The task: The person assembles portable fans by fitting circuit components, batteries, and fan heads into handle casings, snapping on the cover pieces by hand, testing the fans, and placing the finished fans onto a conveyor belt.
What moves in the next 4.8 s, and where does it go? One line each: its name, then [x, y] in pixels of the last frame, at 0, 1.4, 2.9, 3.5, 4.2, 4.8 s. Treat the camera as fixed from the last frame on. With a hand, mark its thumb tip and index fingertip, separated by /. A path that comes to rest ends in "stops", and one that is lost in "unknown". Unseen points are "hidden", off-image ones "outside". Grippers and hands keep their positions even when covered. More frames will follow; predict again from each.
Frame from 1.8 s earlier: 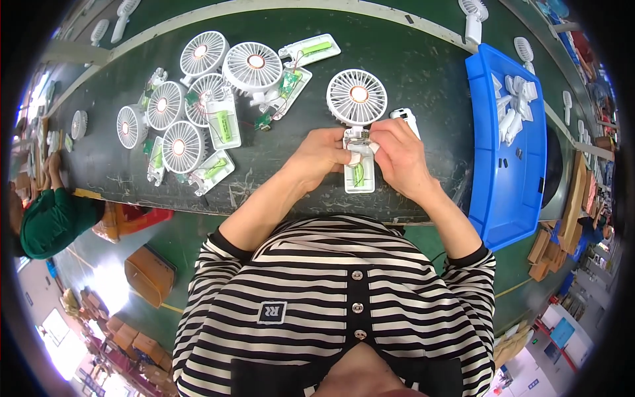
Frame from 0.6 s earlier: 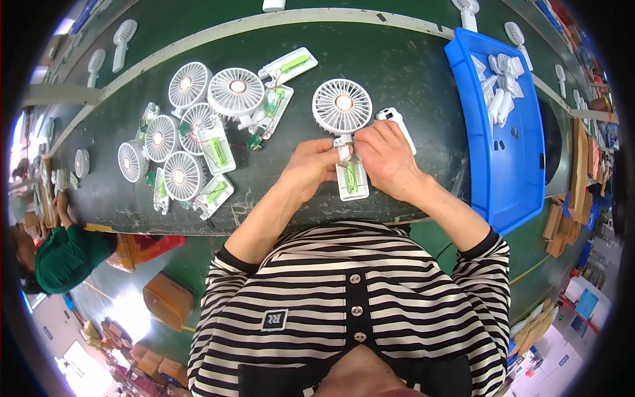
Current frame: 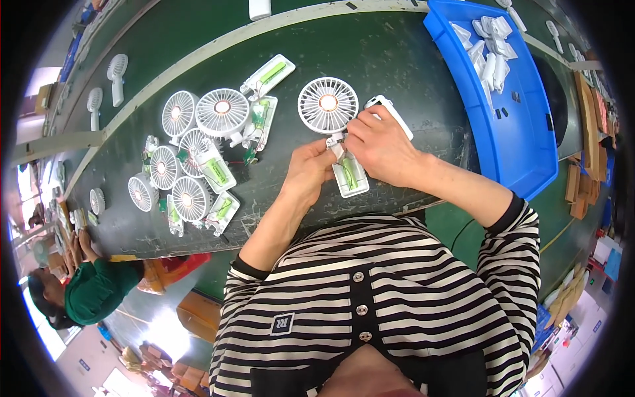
white handle cover: [394, 114] [394, 114] [385, 120] [393, 123] [362, 161] [358, 157]
left hand: [340, 148]/[347, 145] [329, 127]/[342, 134] [341, 143]/[348, 142] [350, 142]/[356, 141] [332, 124]/[351, 131] [329, 122]/[351, 128]
right hand: [361, 153]/[359, 146] [362, 150]/[361, 147] [390, 147]/[398, 116] [400, 144]/[407, 113] [369, 183]/[372, 145] [364, 179]/[367, 142]

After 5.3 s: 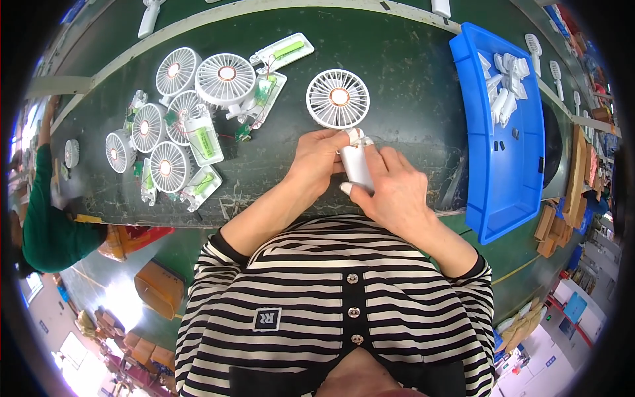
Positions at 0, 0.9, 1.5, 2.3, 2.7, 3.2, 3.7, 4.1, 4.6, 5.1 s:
white handheld fan: [345, 127] [334, 120] [336, 119] [323, 122] [340, 122] [342, 122] [339, 120] [341, 122] stops
white handle cover: [356, 164] [344, 162] [343, 163] [344, 160] [346, 154] [350, 151] [384, 121] [393, 118] stops
left hand: [351, 132]/[357, 135] [343, 133]/[350, 130] [345, 136]/[352, 131] [345, 150]/[351, 127] [350, 127]/[351, 129] [337, 114]/[350, 119] [334, 141]/[348, 131] [344, 157]/[346, 134] [344, 156]/[351, 138] [344, 156]/[352, 140]
right hand: [360, 184]/[373, 151] [345, 172]/[347, 174] [340, 165]/[335, 158] [338, 175]/[349, 153] [346, 172]/[370, 138] [352, 169]/[372, 134] [378, 149]/[384, 128] [360, 149]/[357, 139] [367, 144]/[362, 137] [367, 143]/[363, 134]

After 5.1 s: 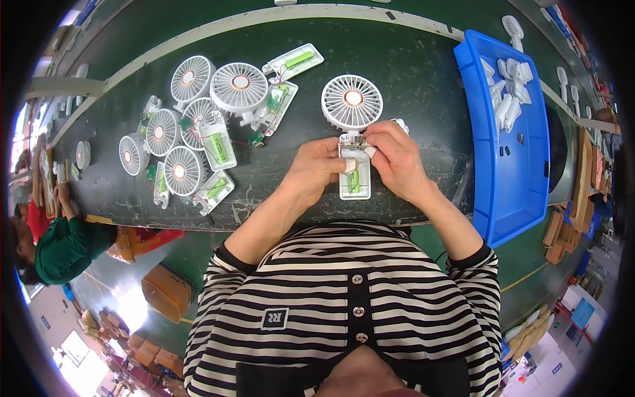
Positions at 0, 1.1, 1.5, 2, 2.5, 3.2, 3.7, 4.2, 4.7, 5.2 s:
white handheld fan: [353, 130] [358, 130] [362, 128] [368, 131] [368, 130] [358, 132] [355, 130] [354, 128] stops
white handle cover: [400, 125] [400, 125] [400, 125] [400, 125] [400, 125] [399, 143] [403, 147] [395, 161] [362, 159] [361, 160]
left hand: [353, 162]/[361, 147] [350, 147]/[356, 149] [349, 143]/[355, 145] [354, 141]/[359, 144] [357, 142]/[361, 142] [352, 144]/[358, 144] [358, 142]/[361, 142] [354, 128]/[362, 135] [343, 120]/[359, 129] [356, 128]/[365, 136]
right hand: [375, 150]/[371, 141] [372, 156]/[369, 147] [369, 153]/[369, 148] [372, 156]/[371, 150] [374, 155]/[372, 149] [394, 168]/[413, 139] [405, 169]/[419, 143] [393, 183]/[410, 147] [366, 182]/[378, 146] [365, 180]/[377, 147]

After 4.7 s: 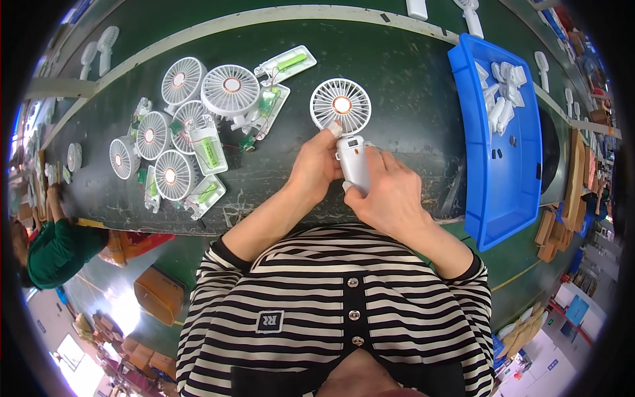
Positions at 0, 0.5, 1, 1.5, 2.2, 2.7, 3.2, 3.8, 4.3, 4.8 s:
white handheld fan: [346, 133] [348, 130] [347, 131] [333, 129] [330, 130] [333, 123] [334, 124] outside outside outside
white handle cover: [354, 164] [354, 164] [358, 168] [355, 169] [353, 171] [360, 165] [364, 164] [393, 15] [415, 5] [415, 5]
round white fan head: [230, 90] [230, 90] [230, 90] [230, 90] [230, 90] [230, 90] [230, 90] [230, 90] [229, 90] [352, 82]
handle casing with green battery: [287, 65] [287, 65] [287, 65] [287, 65] [287, 65] [287, 65] [287, 65] [287, 65] [287, 65] [299, 92]
left hand: [335, 124]/[352, 132] [348, 132]/[357, 140] [355, 136]/[359, 140] [348, 137]/[355, 137] [351, 141]/[356, 138] [361, 147]/[364, 135] [365, 153]/[367, 135] [351, 172]/[355, 150] unknown
right hand: [358, 186]/[370, 150] [358, 185]/[369, 151] [356, 198]/[374, 160] [357, 176]/[361, 173] [355, 176]/[355, 182] [347, 168]/[350, 154] [352, 169]/[355, 155] [395, 28]/[404, 23] [241, 97]/[224, 52] [367, 88]/[360, 68]

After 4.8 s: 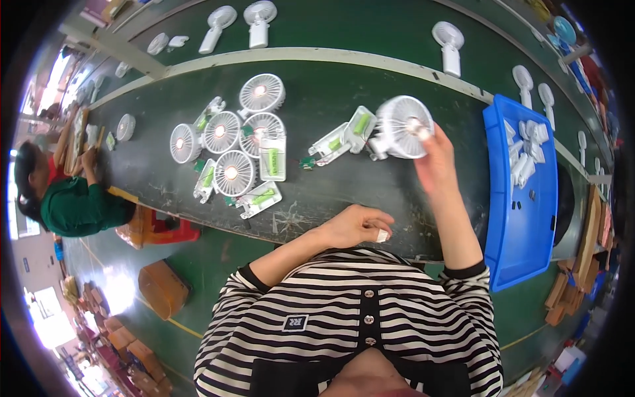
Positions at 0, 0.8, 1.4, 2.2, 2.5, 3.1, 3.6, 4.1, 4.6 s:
round white fan head: [405, 127] [476, 150] [438, 177] [423, 154] [412, 145] [418, 166] [414, 165] [414, 166] [412, 157]
handle casing with green battery: [359, 128] [394, 175] [385, 194] [390, 200] [378, 198] [380, 214] [375, 210] [379, 216] [384, 210]
left hand: [384, 236]/[392, 221] [389, 177]/[391, 165] [399, 185]/[401, 181] [409, 186]/[409, 183] [396, 169]/[398, 179] [396, 186]/[403, 197] [396, 175]/[400, 191] [392, 184]/[402, 198] unknown
right hand: [416, 133]/[411, 116] [481, 167]/[474, 144] [462, 182]/[436, 163] [429, 158]/[427, 139] [429, 170]/[440, 149] [413, 189]/[416, 181] [443, 181]/[445, 174] [413, 199]/[411, 185] [413, 191]/[417, 182]

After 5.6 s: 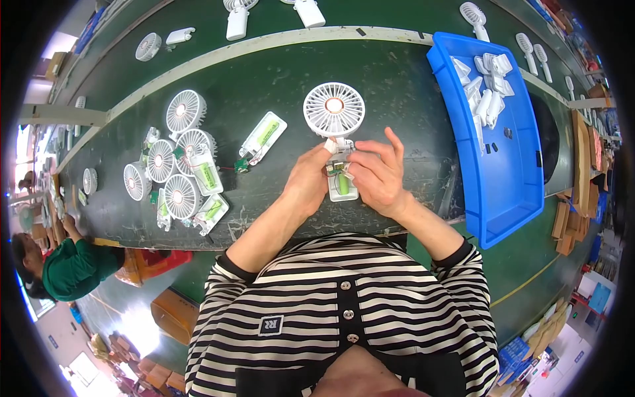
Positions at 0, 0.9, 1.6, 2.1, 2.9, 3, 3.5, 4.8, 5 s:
round white fan head: [334, 109] [341, 122] [342, 123] [341, 124] [340, 126] [341, 125] [348, 121] [324, 107] [315, 104]
handle casing with green battery: [341, 177] [345, 186] [343, 189] [343, 192] [346, 193] [346, 192] [350, 186] [343, 170] [343, 161]
left hand: [330, 141]/[345, 141] [330, 142]/[348, 144] [331, 149]/[346, 150] [329, 153]/[342, 153] [343, 166]/[349, 164] [343, 165]/[349, 164] [332, 154]/[350, 158] [339, 148]/[344, 144] [335, 141]/[340, 134]
right hand: [357, 171]/[356, 168] [367, 163]/[361, 154] [362, 170]/[357, 160] [360, 175]/[355, 164] [360, 176]/[360, 169] [359, 176]/[360, 169] [361, 170]/[362, 162] [354, 165]/[358, 138] [342, 164]/[362, 121]

